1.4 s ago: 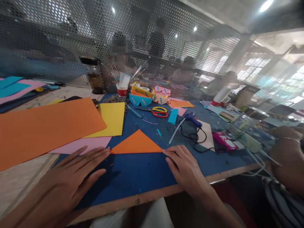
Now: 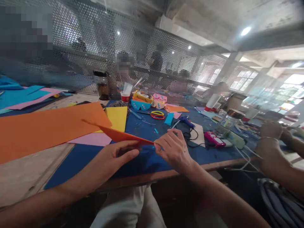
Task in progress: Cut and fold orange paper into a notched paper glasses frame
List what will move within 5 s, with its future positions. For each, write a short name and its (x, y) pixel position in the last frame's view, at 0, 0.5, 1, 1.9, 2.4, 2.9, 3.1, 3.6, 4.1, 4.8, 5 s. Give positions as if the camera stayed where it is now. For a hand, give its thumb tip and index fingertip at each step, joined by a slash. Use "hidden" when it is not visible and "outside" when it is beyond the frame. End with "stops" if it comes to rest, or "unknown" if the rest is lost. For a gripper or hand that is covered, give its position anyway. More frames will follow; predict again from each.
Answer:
folded orange paper triangle: (123, 137) (140, 123) (142, 130) (141, 147) stops
right hand: (156, 142)/(155, 146) (148, 116)/(150, 109) (153, 116)/(154, 113) (146, 133)/(145, 135) (148, 133)/(146, 137) (146, 134)/(146, 135) (145, 136)/(145, 137) (144, 136)/(145, 137) (157, 124)/(157, 124) (188, 122)/(188, 120) (189, 120)/(191, 117)

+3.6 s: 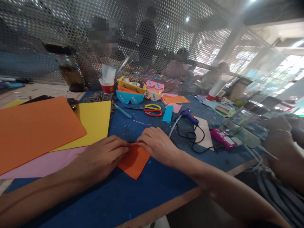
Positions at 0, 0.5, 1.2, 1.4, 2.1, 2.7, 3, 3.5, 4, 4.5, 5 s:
blue hot glue gun with glue stick: (188, 115) (188, 115) (186, 112) (190, 110) (205, 96) (158, 130) (155, 137) (150, 140) stops
left hand: (124, 152)/(131, 153) (118, 147)/(130, 148) (121, 145)/(128, 144) (121, 144)/(126, 144) (120, 142)/(125, 143) (121, 143)/(122, 145) stops
right hand: (137, 143)/(138, 143) (153, 124)/(153, 124) (190, 117)/(190, 114) (192, 114)/(194, 110) (198, 98)/(196, 106) (154, 142)/(157, 138) (150, 151)/(158, 143) (146, 151)/(157, 144) (145, 150)/(155, 146) stops

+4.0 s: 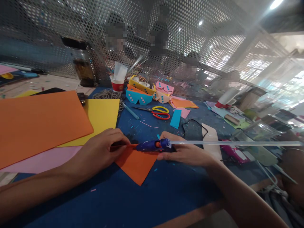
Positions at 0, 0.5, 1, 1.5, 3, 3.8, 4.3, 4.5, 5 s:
blue hot glue gun with glue stick: (157, 145) (156, 145) (158, 145) (161, 145) (173, 137) (178, 129) (197, 115) (200, 113) (200, 117)
right hand: (153, 156)/(162, 152) (152, 156)/(162, 152) (154, 156)/(161, 153) (157, 154)/(166, 152) (167, 156)/(166, 151) (170, 144)/(168, 144) unknown

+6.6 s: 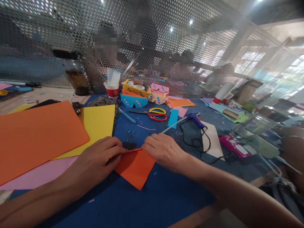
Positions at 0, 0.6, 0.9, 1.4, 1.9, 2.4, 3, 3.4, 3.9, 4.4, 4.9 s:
left hand: (119, 151)/(126, 154) (119, 151)/(127, 156) (118, 152)/(127, 157) (113, 155)/(126, 158) (113, 155)/(131, 155) (111, 156)/(131, 153) (110, 155)/(132, 153) (112, 156)/(133, 152) (113, 154)/(125, 159) (104, 161)/(120, 162) (99, 159)/(117, 159)
right hand: (145, 147)/(147, 151) (147, 150)/(147, 153) (147, 150)/(148, 154) (148, 152)/(148, 156) (148, 150)/(143, 152) (146, 151)/(140, 151) (147, 150)/(138, 150) (149, 149)/(141, 152) (152, 150)/(149, 154) (155, 148)/(153, 154) (155, 147)/(152, 152)

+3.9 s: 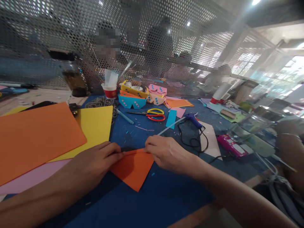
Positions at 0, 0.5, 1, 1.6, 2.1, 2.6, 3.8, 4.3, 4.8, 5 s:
left hand: (111, 155)/(122, 160) (101, 162)/(118, 163) (97, 161)/(115, 160) (92, 161)/(111, 162) (88, 176)/(112, 162) (100, 166)/(112, 162) (110, 170)/(120, 163) (114, 172)/(122, 166) (119, 176)/(122, 165) (119, 172)/(121, 168)
right hand: (151, 150)/(147, 155) (153, 149)/(152, 155) (153, 148)/(150, 153) (156, 148)/(152, 151) (157, 148)/(152, 151) (157, 148)/(152, 149) (138, 196)/(141, 172) (135, 197)/(141, 180) (138, 178)/(142, 179) (137, 179)/(142, 178)

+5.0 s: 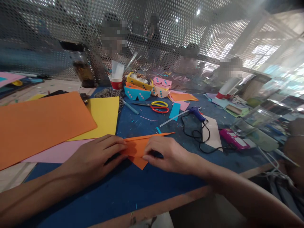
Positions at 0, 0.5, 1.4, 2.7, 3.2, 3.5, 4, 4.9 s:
left hand: (125, 153)/(127, 151) (125, 154)/(127, 151) (122, 150)/(125, 148) (130, 154)/(130, 156) (130, 151)/(130, 156) (132, 151)/(131, 156) (132, 149)/(130, 155) (130, 151)/(133, 153)
right hand: (141, 159)/(146, 159) (140, 166)/(144, 160) (145, 153)/(145, 154) (139, 152)/(142, 152) (141, 153)/(146, 153) (140, 152)/(146, 153) (142, 149)/(148, 152) (142, 150)/(149, 151)

